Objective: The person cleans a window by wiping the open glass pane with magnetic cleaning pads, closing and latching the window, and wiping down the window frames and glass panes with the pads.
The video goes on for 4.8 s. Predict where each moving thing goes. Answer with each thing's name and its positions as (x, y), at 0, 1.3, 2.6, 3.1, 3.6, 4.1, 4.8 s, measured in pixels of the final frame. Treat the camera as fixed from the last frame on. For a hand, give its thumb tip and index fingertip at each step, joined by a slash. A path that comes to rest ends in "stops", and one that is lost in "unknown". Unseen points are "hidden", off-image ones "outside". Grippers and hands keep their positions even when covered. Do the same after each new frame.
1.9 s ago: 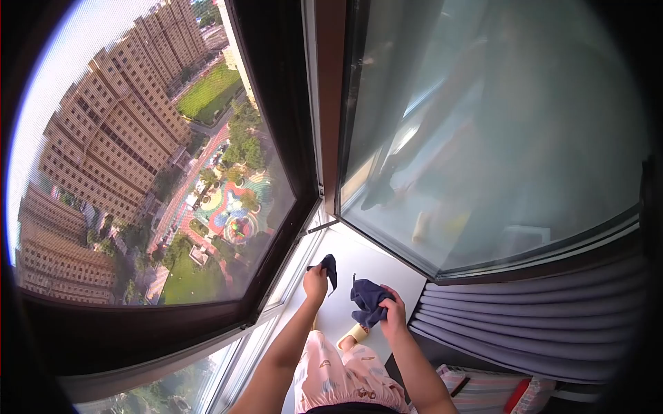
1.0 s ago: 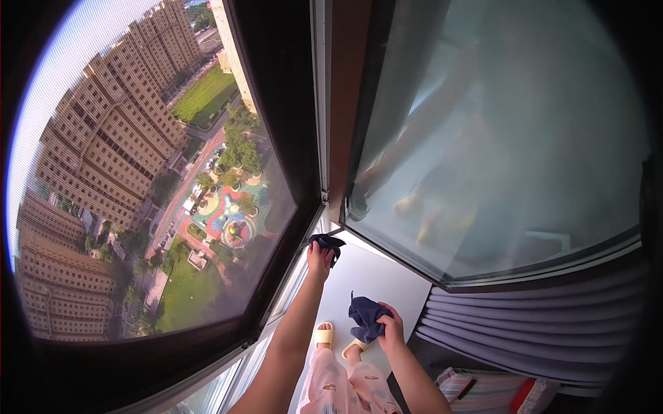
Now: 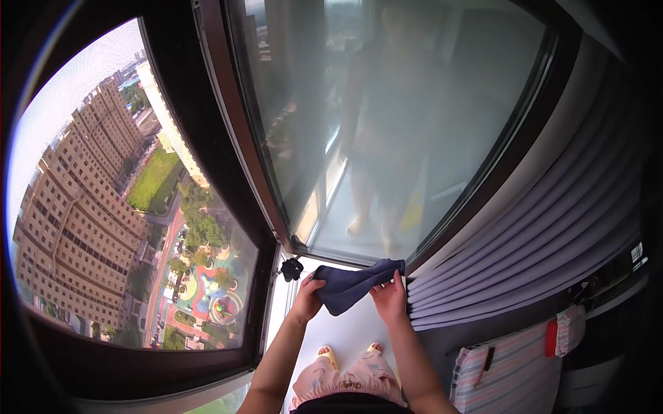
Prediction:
blue-gray cleaning cloth with loop: (350, 285) (375, 274) (253, 98) (381, 29) (431, 10) (449, 7) (459, 141)
left hand: (319, 278)/(323, 271) (343, 258)/(362, 259) (265, 123)/(260, 99) (383, 60)/(400, 39) (450, 33)/(464, 10) (455, 30)/(472, 0) (462, 163)/(472, 155)
right hand: (398, 271)/(386, 263) (397, 258)/(390, 250) (336, 230)/(329, 215) (369, 219)/(363, 203) (452, 210)/(450, 203) (482, 203)/(499, 190) (472, 221)/(487, 206)

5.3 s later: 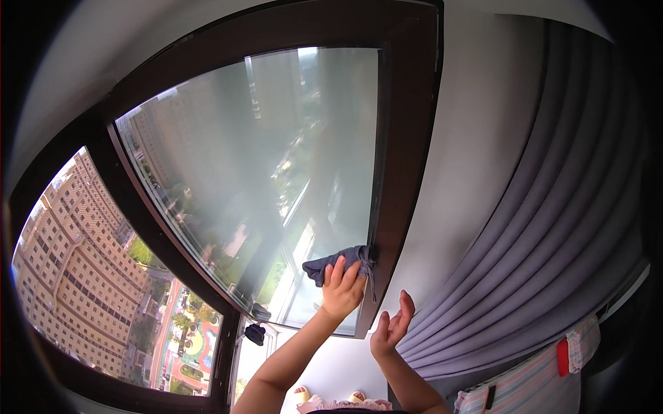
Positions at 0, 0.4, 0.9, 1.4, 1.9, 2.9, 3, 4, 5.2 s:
blue-gray cleaning cloth with loop: (339, 264) (274, 196) (311, 271) (298, 271) (291, 239) (317, 282) (318, 284) (152, 175) (133, 150)
left hand: (358, 279)/(363, 271) (280, 216)/(289, 201) (315, 283)/(322, 277) (303, 284)/(310, 279) (300, 253)/(309, 248) (323, 283)/(330, 278) (325, 292)/(330, 287) (164, 203)/(163, 179) (145, 165)/(135, 136)
right hand: (386, 313)/(401, 298) (367, 317)/(380, 301) (350, 321)/(361, 303) (340, 317)/(349, 298) (338, 312)/(350, 293) (350, 319)/(360, 300) (347, 320)/(357, 301) (291, 317)/(293, 296) (267, 311)/(267, 292)

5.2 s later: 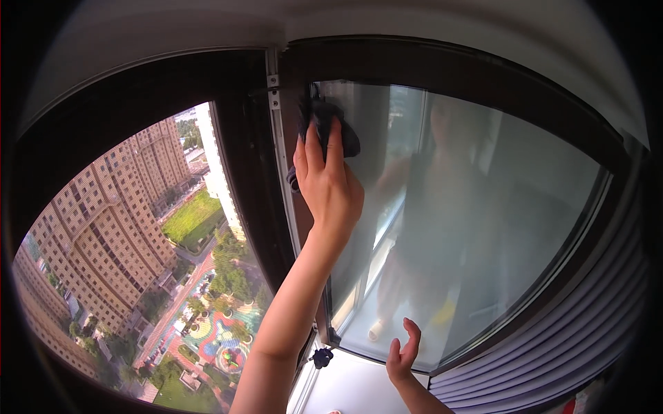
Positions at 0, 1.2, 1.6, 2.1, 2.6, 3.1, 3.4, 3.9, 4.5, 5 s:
blue-gray cleaning cloth with loop: (326, 135) (344, 277) (418, 312) (453, 293) (526, 278) (472, 349) (463, 366) (450, 327) (435, 312) (400, 321)
left hand: (335, 160)/(340, 118) (348, 291)/(352, 273) (426, 323)/(434, 315) (459, 305)/(468, 289) (528, 298)/(539, 284) (468, 361)/(472, 355) (453, 381)/(456, 366) (381, 372)/(384, 370) (365, 383)/(369, 384) (345, 383)/(348, 384)
right hand: (395, 343)/(404, 325) (394, 367)/(406, 352) (430, 366)/(442, 351) (472, 368)/(482, 353) (487, 370)/(497, 355) (488, 374)/(498, 360) (459, 370)/(468, 355) (435, 330)/(433, 326) (425, 312)/(423, 307) (387, 325)/(385, 322)

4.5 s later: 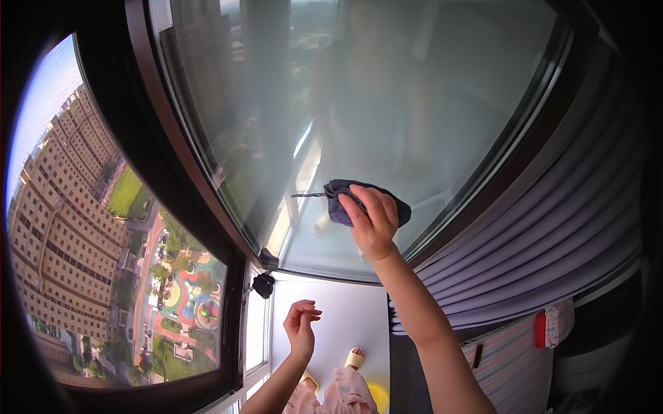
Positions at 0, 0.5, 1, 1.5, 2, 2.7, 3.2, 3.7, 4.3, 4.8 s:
dark navy cleaning cloth: (263, 285) (263, 285) (263, 285) (263, 285) (266, 283) (295, 232) (390, 255) (312, 262) (256, 282) (256, 280)
blue-gray cleaning cloth with loop: (365, 204) (327, 222) (319, 251) (285, 214) (316, 298) (358, 301) (394, 310) (382, 309) (333, 318) (339, 254)
left hand: (308, 309)/(313, 309) (287, 311)/(291, 313) (278, 314)/(281, 314) (289, 311)/(292, 311) (269, 287)/(261, 289) (283, 229)/(275, 225) (396, 267)/(407, 256) (309, 259)/(292, 254) (269, 294)/(264, 278) (262, 291)/(258, 279)
right hand: (352, 205)/(347, 198) (312, 231)/(308, 226) (306, 259)/(301, 258) (274, 222)/(268, 220) (326, 299)/(316, 292) (362, 299)/(360, 292) (399, 309)/(400, 301) (388, 308)/(387, 299) (340, 318)/(336, 308) (342, 257)/(338, 253)

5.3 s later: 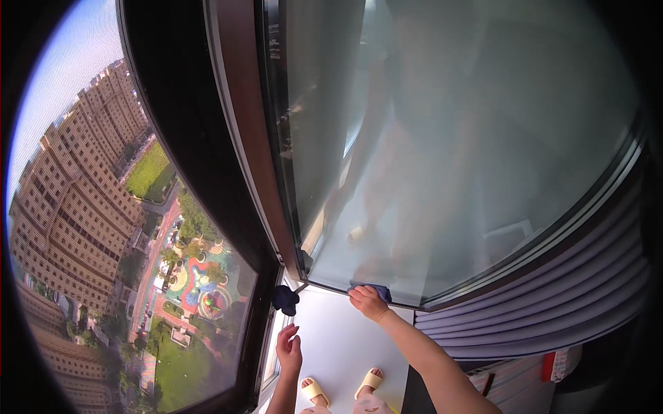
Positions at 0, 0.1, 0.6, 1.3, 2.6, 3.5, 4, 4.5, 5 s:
blue-gray cleaning cloth with loop: (373, 293) (363, 282) (341, 274) (332, 272) (428, 262) (429, 278) (379, 280) (396, 289) (365, 290)
left hand: (296, 335)/(295, 327) (283, 337)/(282, 331) (300, 328)/(303, 323) (302, 340)/(301, 335) (448, 278)/(435, 259) (450, 287)/(425, 273) (401, 285)/(373, 279) (389, 285)/(382, 282) (369, 287)/(359, 283)
right hand: (351, 298)/(349, 297) (346, 292)/(345, 291) (321, 282)/(320, 280) (314, 279)/(311, 278) (486, 310)/(485, 309) (472, 312)/(470, 312) (464, 312)/(461, 311) (456, 316)/(453, 315) (447, 316)/(444, 315)

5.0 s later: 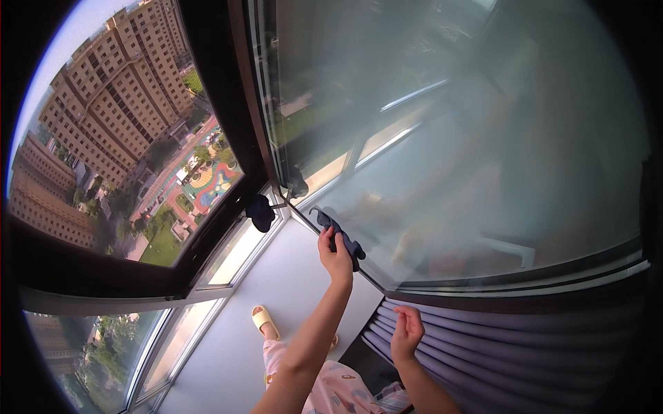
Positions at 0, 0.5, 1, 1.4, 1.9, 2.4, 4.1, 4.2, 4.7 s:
blue-gray cleaning cloth with loop: (343, 239) (301, 192) (335, 226) (328, 229) (327, 232) (353, 256) (429, 298) (429, 297) (453, 232)
left hand: (348, 237)/(341, 229) (311, 198)/(297, 185) (354, 245)/(336, 222) (334, 230)/(325, 223) (345, 246)/(328, 234) (379, 272)/(363, 255) (441, 329)/(440, 308) (443, 328)/(442, 307) (476, 285)/(469, 247)
right hand: (405, 315)/(401, 312) (377, 304)/(374, 301) (369, 286)/(366, 281) (380, 307)/(379, 301) (392, 315)/(390, 311) (422, 326)/(421, 323) (464, 348)/(469, 341) (466, 349)/(470, 342) (465, 342)/(469, 334)

